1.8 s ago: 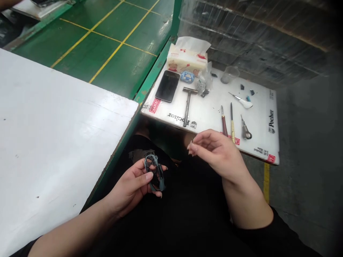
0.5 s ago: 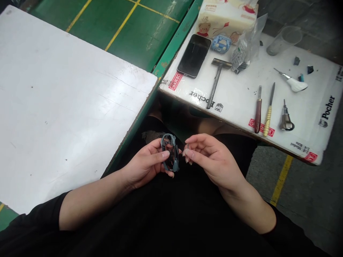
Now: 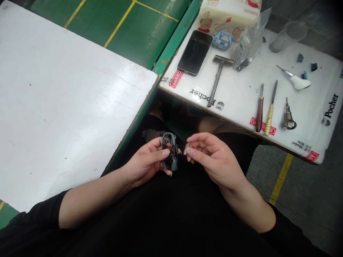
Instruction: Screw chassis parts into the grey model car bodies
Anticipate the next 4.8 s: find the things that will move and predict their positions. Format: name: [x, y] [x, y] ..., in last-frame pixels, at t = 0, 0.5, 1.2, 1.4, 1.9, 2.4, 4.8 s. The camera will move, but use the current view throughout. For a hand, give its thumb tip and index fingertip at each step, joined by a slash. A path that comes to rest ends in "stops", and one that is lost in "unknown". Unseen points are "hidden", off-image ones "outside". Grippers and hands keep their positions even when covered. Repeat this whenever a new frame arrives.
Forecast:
grey model car body: [170, 151] [170, 152] [173, 155] [173, 155] [173, 155] [172, 154] [4, 46]
tiny model part: [187, 146] [187, 147] [180, 153] [180, 152] [179, 152] [181, 152] [119, 105]
left hand: [172, 151]/[172, 146] [173, 151]/[172, 148] [176, 156]/[175, 151] [176, 157]/[174, 152] [176, 157]/[175, 151] [178, 168]/[177, 149] [33, 57]/[16, 55]
right hand: [187, 150]/[187, 142] [185, 149]/[188, 149] [179, 155]/[182, 153] [179, 154]/[182, 152] [179, 153]/[182, 152] [180, 153]/[183, 150] [108, 97]/[122, 103]

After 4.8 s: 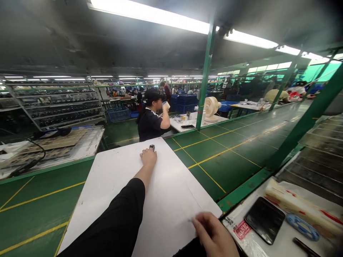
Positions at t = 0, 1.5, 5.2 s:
left hand: [156, 154]/[152, 151] [156, 154]/[153, 152] outside
right hand: [188, 210]/[191, 217] [156, 151]/[158, 148] outside

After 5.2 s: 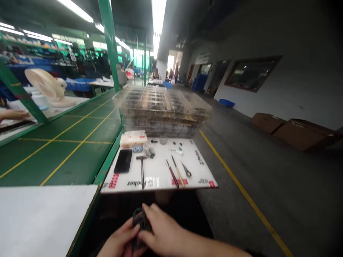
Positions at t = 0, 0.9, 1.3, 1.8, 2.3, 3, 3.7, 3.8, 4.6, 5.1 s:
grey model car body: [138, 227] [136, 227] [136, 223] [137, 231] [131, 226] [129, 223] [131, 218] stops
red-handled scraper tool: hidden [171, 173] [164, 185] [152, 193] [152, 202] [146, 221] stops
left hand: [142, 228]/[144, 217] [131, 228]/[141, 213] [134, 226]/[140, 211] [134, 223]/[139, 225] [129, 226]/[133, 223] [125, 222]/[132, 223] [128, 222]/[134, 206] [128, 221]/[135, 206] [128, 226]/[135, 206] [129, 227]/[135, 206]
right hand: [139, 240]/[138, 208] [173, 180]/[172, 175] [162, 195]/[162, 192] [139, 210]/[141, 213] [154, 211]/[150, 207] [158, 224]/[148, 218] stops

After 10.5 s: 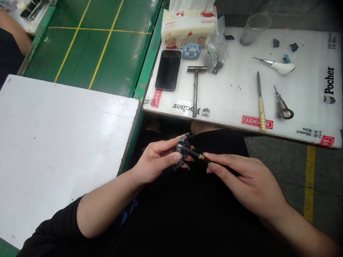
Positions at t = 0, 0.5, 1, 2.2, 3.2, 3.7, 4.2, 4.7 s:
grey model car body: [182, 151] [183, 151] [184, 151] [174, 143] [177, 145] stops
red-handled scraper tool: [202, 157] [200, 157] [201, 157] [190, 151] [192, 151] [193, 153] [195, 152] [196, 153]
left hand: [183, 157]/[189, 137] [183, 157]/[188, 136] [182, 157]/[187, 137] [180, 155]/[174, 130] [182, 154]/[176, 131] [183, 154]/[178, 132] stops
right hand: [211, 164]/[201, 156] [208, 163]/[199, 156] [208, 164]/[199, 156] [202, 162]/[190, 149] [201, 164]/[188, 151] [202, 163]/[190, 151] stops

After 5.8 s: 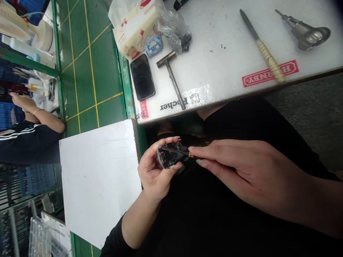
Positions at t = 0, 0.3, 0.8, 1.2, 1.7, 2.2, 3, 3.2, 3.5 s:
grey model car body: [171, 156] [172, 156] [174, 155] [168, 160] [163, 161] [164, 161] [169, 155] stops
red-handled scraper tool: [191, 154] [191, 155] [193, 155] [189, 163] [186, 166] [188, 164] [188, 157] [189, 156] [191, 155]
left hand: [183, 165]/[165, 142] [184, 165]/[165, 143] [185, 162]/[167, 143] [181, 170]/[159, 152] [175, 171]/[150, 161] [175, 170]/[151, 160] [180, 160]/[157, 151] [182, 162]/[160, 149] [185, 163]/[164, 146]
right hand: [206, 160]/[188, 154] [206, 160]/[188, 155] [207, 159]/[189, 154] [208, 168]/[185, 162] [207, 170]/[181, 158] [208, 170]/[187, 159] [205, 165]/[187, 154] [208, 166]/[190, 156] [207, 163]/[192, 156]

